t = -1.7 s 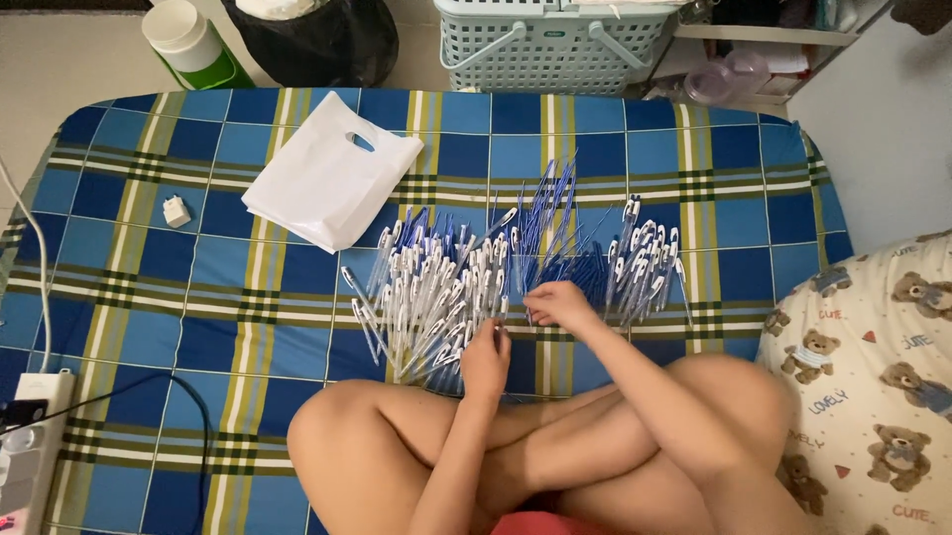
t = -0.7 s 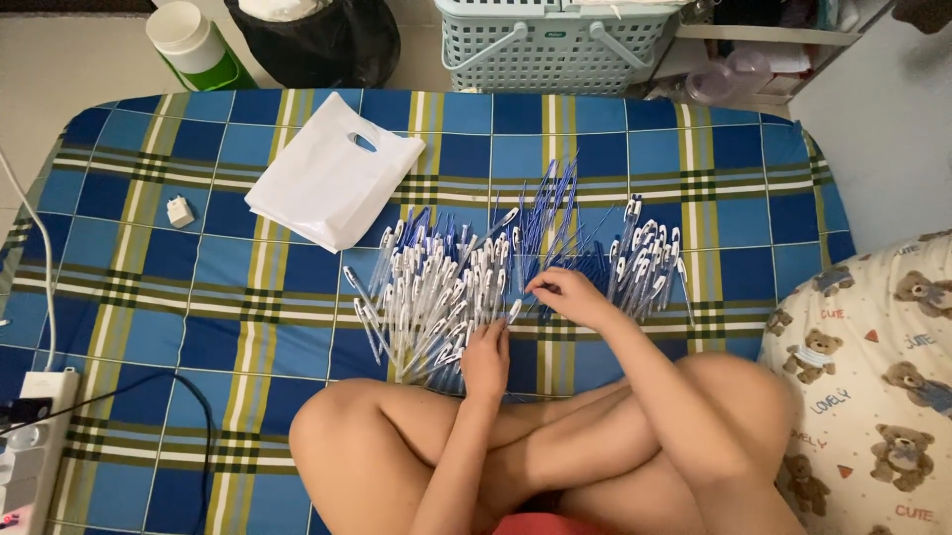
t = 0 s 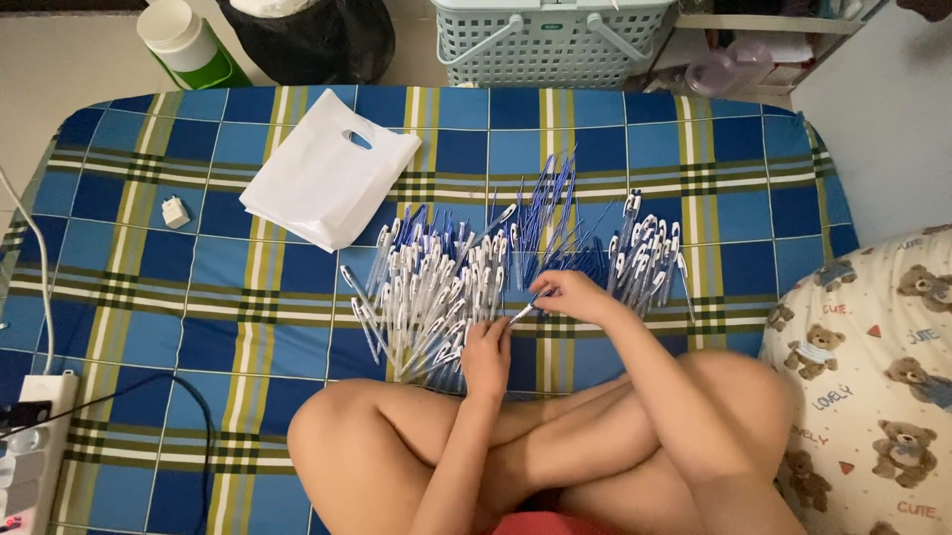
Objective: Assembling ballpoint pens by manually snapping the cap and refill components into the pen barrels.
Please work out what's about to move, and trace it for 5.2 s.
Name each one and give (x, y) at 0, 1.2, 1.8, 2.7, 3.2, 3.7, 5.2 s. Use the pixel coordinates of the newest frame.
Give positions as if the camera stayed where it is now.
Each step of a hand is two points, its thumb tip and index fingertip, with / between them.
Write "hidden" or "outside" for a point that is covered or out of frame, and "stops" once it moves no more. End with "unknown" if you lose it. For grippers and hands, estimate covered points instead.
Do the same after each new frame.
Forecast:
blue pen refill: hidden hidden hidden hidden hidden (522, 272) (540, 297)
left hand: (507, 324)/(508, 320) (515, 322)/(512, 320) (496, 324)/(485, 320) (489, 327)/(484, 312) (482, 328)/(481, 317) (485, 327)/(485, 316) (499, 327)/(496, 319)
right hand: (535, 308)/(531, 294) (536, 283)/(526, 278) (534, 272)/(534, 271) (506, 273)/(516, 283) (513, 267)/(519, 279) (514, 246)/(513, 250) (541, 291)/(554, 306)

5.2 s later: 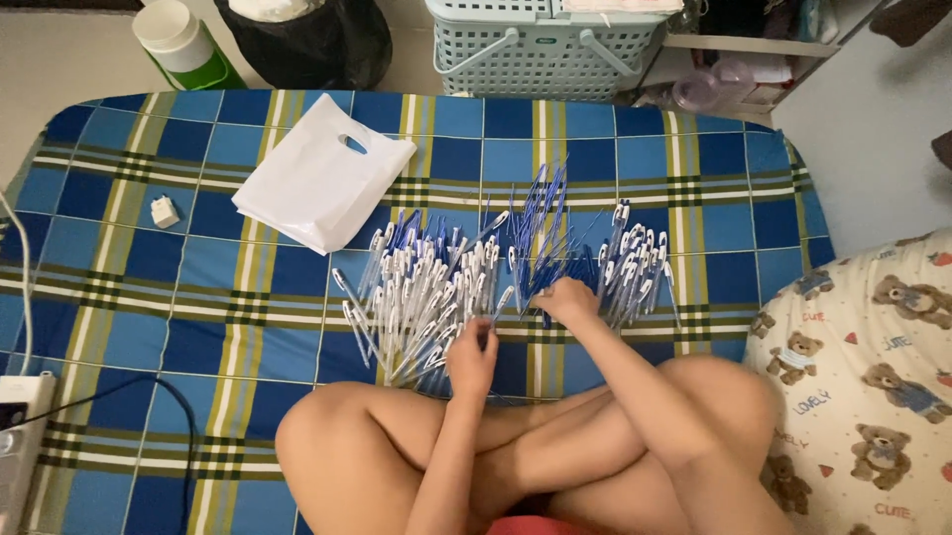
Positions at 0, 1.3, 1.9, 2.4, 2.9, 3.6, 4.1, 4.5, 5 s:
clear pen barrel with white clip: hidden hidden hidden hidden hidden (528, 392) (528, 398) (484, 337) (482, 336)
blue pen refill: hidden hidden hidden hidden hidden hidden (542, 305) (522, 305) (509, 314)
left hand: (492, 332)/(489, 324) (495, 333)/(497, 327) (505, 333)/(507, 326) (477, 320)/(475, 321) (477, 324)/(477, 314) (514, 399)/(510, 385) (512, 397)/(513, 392) (508, 333)/(496, 318) (503, 332)/(491, 311)
right hand: (534, 297)/(547, 313) (526, 284)/(527, 298) (518, 294)/(520, 298) (620, 265)/(641, 252) (527, 307)/(536, 315) (539, 310)/(555, 325) (543, 299)/(547, 296) (526, 289)/(529, 292) (512, 296)/(514, 299)

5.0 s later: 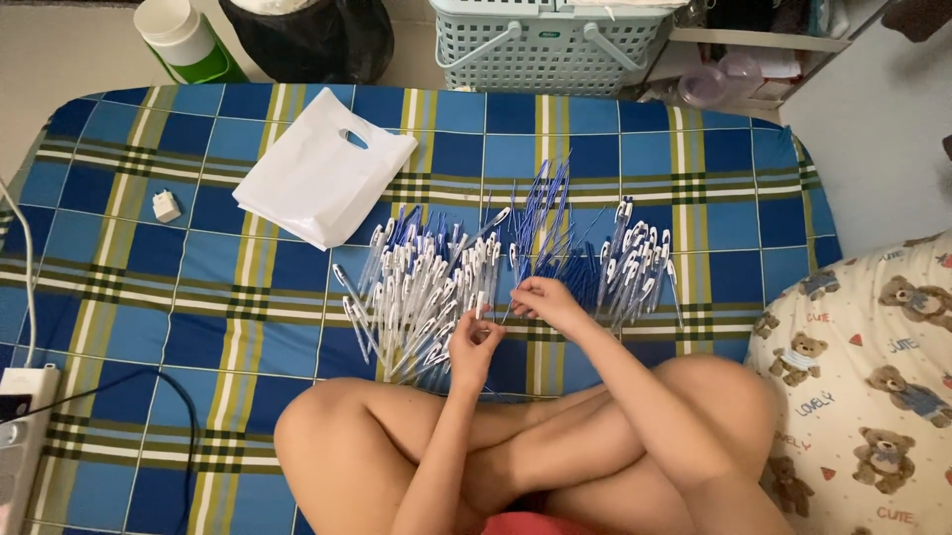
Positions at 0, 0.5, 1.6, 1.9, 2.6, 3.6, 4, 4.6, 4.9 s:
clear pen barrel with white clip: (482, 333) (486, 326) (495, 316) (495, 316) (489, 315) (500, 317) stops
blue pen refill: (509, 311) (503, 315) (522, 290) (521, 292) hidden hidden hidden hidden hidden
blue pen refill: hidden hidden hidden hidden hidden (526, 288) (525, 282) (519, 298) (516, 307)
left hand: (503, 328)/(490, 307) (507, 323)/(484, 304) (492, 319)/(500, 318) (493, 321)/(501, 320) (494, 320)/(496, 316) (499, 322)/(504, 309) (501, 323)/(506, 310) stops
right hand: (512, 292)/(514, 296) (497, 309)/(502, 315) (525, 271)/(523, 278) (520, 277)/(520, 280) (548, 301)/(562, 314) (527, 288)/(527, 286) (525, 289)/(523, 273) (519, 279)/(517, 283) (515, 295)/(511, 300)

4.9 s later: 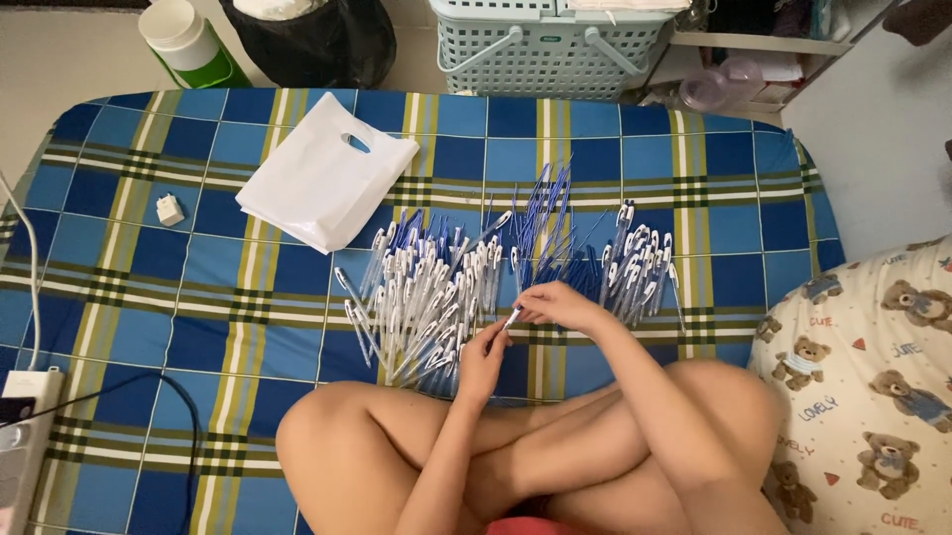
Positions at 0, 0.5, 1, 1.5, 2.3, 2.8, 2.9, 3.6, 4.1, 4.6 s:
clear pen barrel with white clip: hidden hidden hidden hidden hidden (470, 299) (470, 301) (491, 369) (485, 368) (484, 341)
blue pen refill: hidden hidden hidden hidden (515, 321) (523, 298) (528, 298) (512, 298) (511, 301) (534, 293)
left hand: (502, 329)/(509, 319) (510, 330)/(509, 308) (490, 329)/(490, 320) (497, 343)/(488, 346) (490, 316)/(489, 321) (471, 312)/(465, 290) (465, 316)/(456, 292) (494, 330)/(481, 296) (497, 331)/(486, 296) (498, 334)/(495, 316)
right hand: (516, 298)/(513, 303) (516, 286)/(512, 287) (617, 258)/(634, 244) (524, 306)/(536, 318) (514, 300)/(515, 310) (527, 277)/(523, 283) (528, 272)/(524, 278) (512, 282)/(512, 276) (512, 281)/(514, 275) (535, 283)/(541, 286)

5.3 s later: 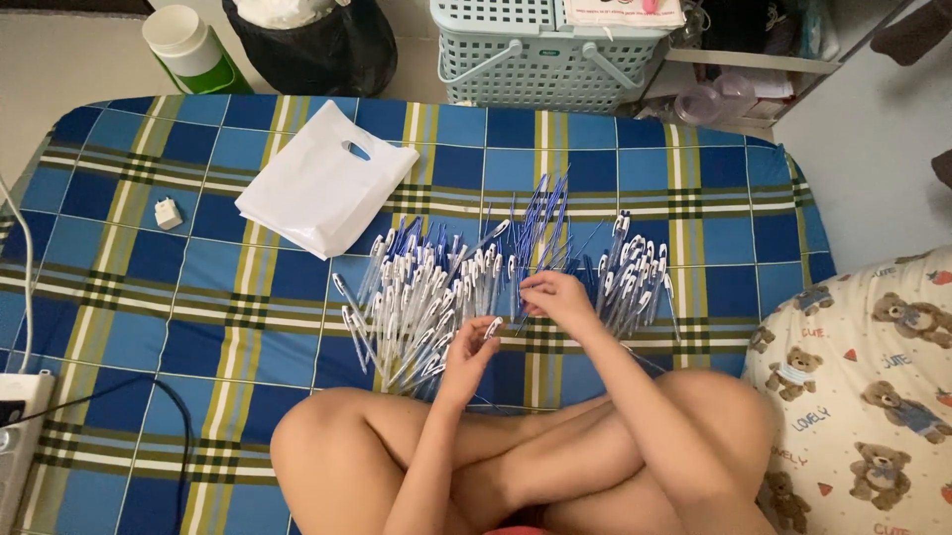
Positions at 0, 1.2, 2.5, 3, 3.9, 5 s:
blue pen refill: (522, 303) (505, 320) hidden hidden hidden hidden
left hand: (500, 339)/(496, 319) (500, 337)/(506, 322) (488, 317)/(473, 290) (494, 348)/(487, 349) (496, 350)/(493, 346) (493, 349)/(493, 330)
right hand: (524, 296)/(524, 284) (507, 314)/(501, 307) (531, 293)/(528, 291) (511, 286)/(522, 298) (518, 280)/(521, 283) (528, 302)/(527, 300)

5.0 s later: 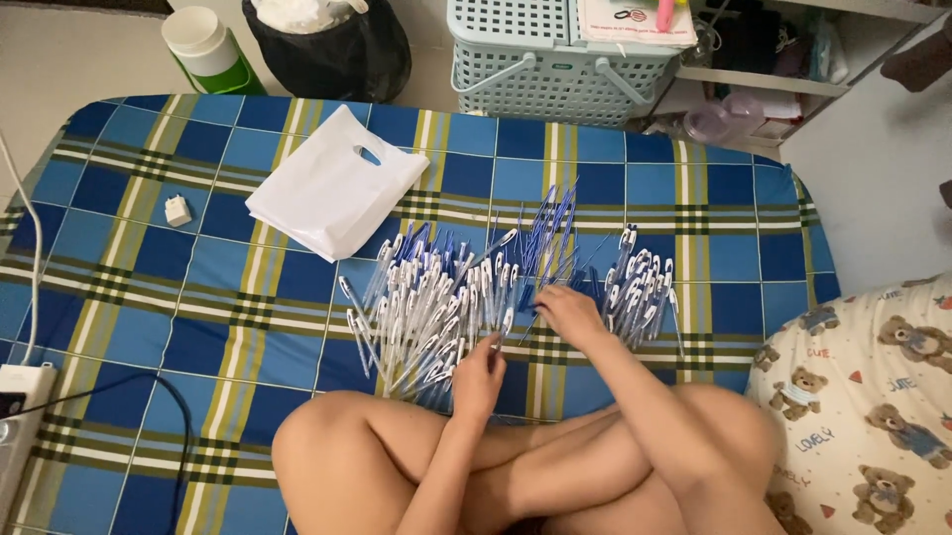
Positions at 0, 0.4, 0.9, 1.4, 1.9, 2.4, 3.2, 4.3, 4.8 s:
left hand: (500, 355)/(500, 336) (500, 352)/(501, 342) (499, 350)/(500, 342) (502, 352)/(501, 341) (502, 354)/(501, 347) (503, 355)/(501, 353) (505, 352)/(506, 345) (502, 326)/(492, 324) (493, 325)/(490, 324)
right hand: (536, 310)/(534, 308) (545, 300)/(536, 296) (536, 292)/(534, 290) (536, 296)/(534, 295) (535, 308)/(532, 307) (533, 309)/(544, 320) (528, 322)/(530, 321) (557, 310)/(558, 309) (525, 322)/(531, 331)

